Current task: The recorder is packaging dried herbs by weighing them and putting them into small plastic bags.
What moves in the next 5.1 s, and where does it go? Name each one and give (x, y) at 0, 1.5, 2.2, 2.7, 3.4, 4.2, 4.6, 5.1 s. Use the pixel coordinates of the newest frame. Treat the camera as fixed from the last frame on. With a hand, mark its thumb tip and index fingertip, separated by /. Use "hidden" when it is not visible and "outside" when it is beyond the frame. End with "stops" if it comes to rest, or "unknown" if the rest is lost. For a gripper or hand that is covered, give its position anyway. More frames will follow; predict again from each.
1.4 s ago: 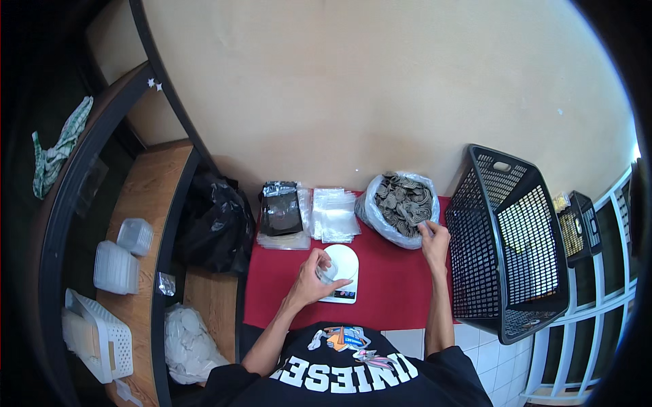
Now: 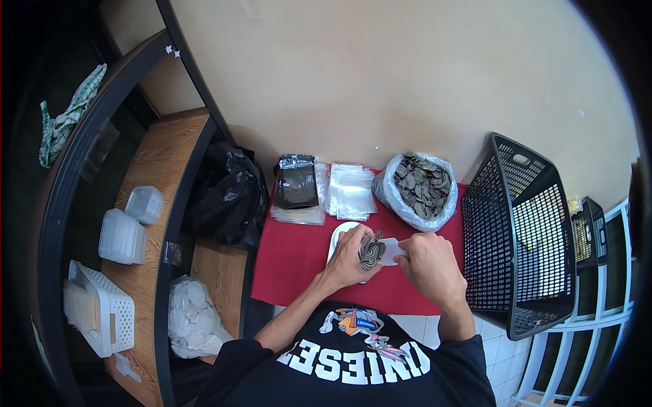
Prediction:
translucent plastic scoop: (390, 251) (423, 244) stops
small clear zip bag: (369, 254) (342, 259) (351, 244) (352, 237) (353, 237) (416, 185) stops
left hand: (379, 266)/(371, 238) (344, 262)/(365, 238) (331, 227)/(334, 229) (308, 240)/(310, 245) (340, 242)/(323, 227) (403, 197)/(403, 174) (403, 201)/(399, 177) (408, 203)/(397, 177)
right hand: (400, 258)/(410, 256) (366, 245)/(365, 224) (368, 225)/(369, 223) (384, 229)/(391, 216) (380, 227)/(381, 228) (408, 224)/(402, 226) (402, 227)/(398, 227) (420, 206)/(414, 203)

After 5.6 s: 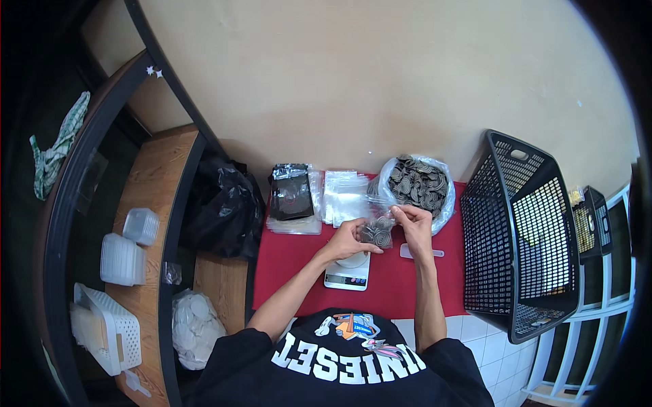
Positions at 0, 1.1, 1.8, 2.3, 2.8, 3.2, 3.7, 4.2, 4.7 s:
small clear zip bag: (377, 231) (349, 250) (349, 250) (343, 263) (295, 274) (297, 272) (338, 267) (348, 272) (350, 273)
left hand: (378, 249)/(377, 224) (307, 252)/(308, 253) (329, 239)/(327, 240) (332, 253)/(335, 252) (282, 259)/(287, 258) (287, 259)/(289, 258) (325, 248)/(325, 249) (330, 252)/(334, 252) (340, 256)/(343, 254)
right hand: (392, 209)/(389, 206) (385, 235)/(392, 229) (374, 231)/(375, 230) (361, 249)/(357, 249) (324, 242)/(326, 241) (374, 209)/(374, 203) (353, 251)/(351, 246) (362, 254)/(360, 251) (360, 259)/(360, 256)

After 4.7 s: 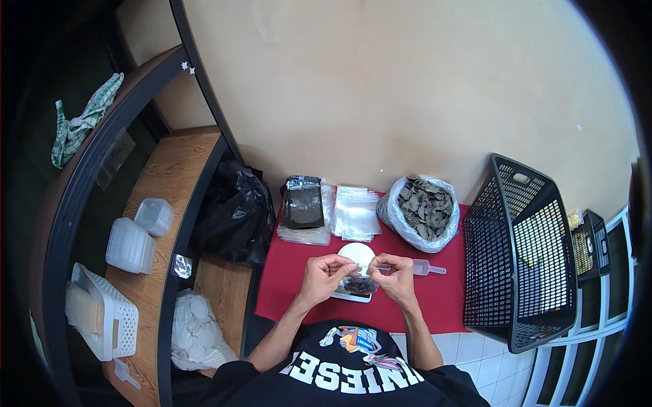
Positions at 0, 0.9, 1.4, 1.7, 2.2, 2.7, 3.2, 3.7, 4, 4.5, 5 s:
small clear zip bag: (359, 281) (338, 267) (371, 289) (378, 287) (558, 245) hidden hidden hidden hidden hidden hidden
small clear zip bag: hidden hidden hidden hidden hidden hidden hidden (356, 212) (357, 213) (364, 255) (359, 290)
left hand: (350, 264)/(354, 263) (322, 253)/(325, 253) (368, 279)/(371, 275) (373, 281)/(374, 280) (348, 274)/(347, 263) (349, 277)/(349, 270) (365, 265)/(361, 260) (364, 235)/(364, 232) (360, 230)/(361, 230) (368, 272)/(368, 268) (360, 274)/(364, 266)
right hand: (369, 269)/(369, 266) (404, 273)/(403, 269) (394, 292)/(394, 277) (387, 290)/(387, 280) (552, 264)/(554, 258) (524, 284)/(522, 294) (520, 277)/(512, 299) (531, 276)/(531, 278) (468, 268)/(467, 266) (392, 256)/(372, 259) (366, 279)/(362, 279)

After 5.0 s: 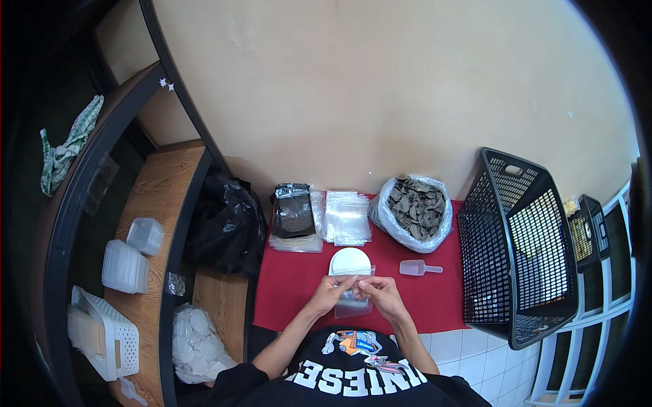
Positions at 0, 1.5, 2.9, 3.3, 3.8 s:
translucent plastic scoop: (417, 268) (417, 268) (414, 275) (443, 233) (428, 221)
small clear zip bag: (354, 295) (368, 296) (345, 287) stops
left hand: (354, 280)/(357, 271) (372, 302)/(372, 279) (364, 296)/(353, 283) stops
right hand: (361, 284)/(356, 284) (363, 301)/(363, 294) (425, 281)/(425, 276) (448, 236)/(453, 239) (427, 227)/(429, 231)

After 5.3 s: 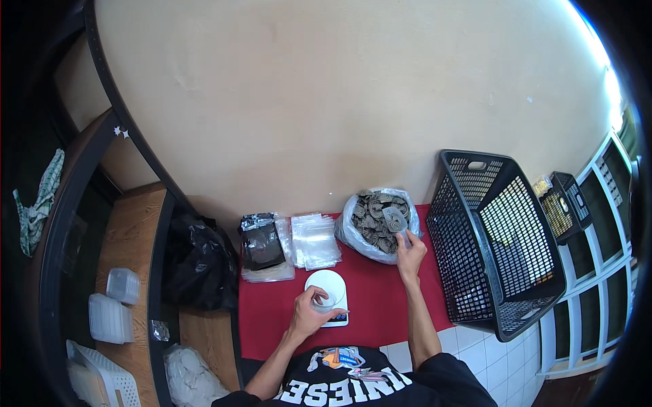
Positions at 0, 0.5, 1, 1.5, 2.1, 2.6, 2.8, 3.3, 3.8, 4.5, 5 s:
translucent plastic scoop: (396, 223) (368, 284) (369, 306) (415, 205) (378, 198) (399, 190) (388, 197) (407, 244) (389, 246) (394, 221) (392, 216)
small clear zip bag: (323, 301) (333, 293) (356, 308) (332, 295) (328, 307) (333, 310) (328, 309) (327, 310) (325, 311) (331, 308) (329, 308)
left hand: (343, 313)/(325, 297) (353, 308)/(335, 284) (369, 322)/(362, 295) (351, 304)/(337, 287) (342, 315)/(329, 298) stops
right hand: (399, 235)/(408, 229) (384, 291)/(382, 278) (381, 312)/(384, 307) (426, 205)/(421, 196) (398, 201)/(386, 197) (413, 194)/(405, 188) (407, 203)/(398, 197) (424, 247)/(422, 246) (401, 256)/(406, 259) (396, 226)/(399, 231) (395, 217)/(399, 222)

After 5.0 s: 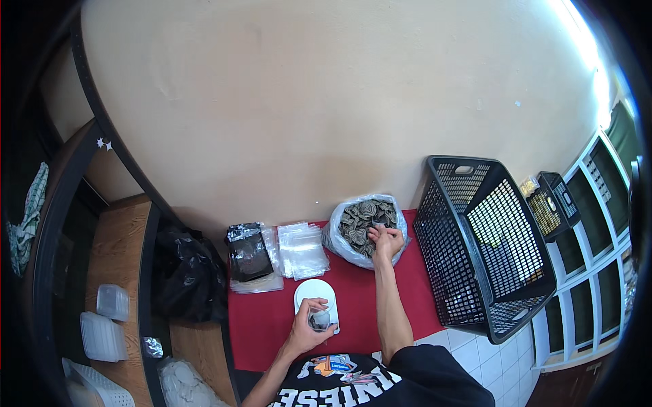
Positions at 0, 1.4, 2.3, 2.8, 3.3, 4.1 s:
translucent plastic scoop: (379, 223) (354, 301) (410, 230) (402, 229) (385, 233) (385, 233)
small clear zip bag: (320, 318) (338, 304) (305, 313) (311, 326) (310, 319) (307, 309)
left hand: (335, 326)/(322, 309) (347, 310)/(339, 285) (308, 313)/(301, 292) (297, 319)/(300, 296) unknown
right hand: (382, 224)/(386, 228) (369, 298)/(380, 295) (422, 227)/(420, 228) (410, 223)/(409, 223) (401, 232)/(398, 232) (407, 239)/(404, 237)

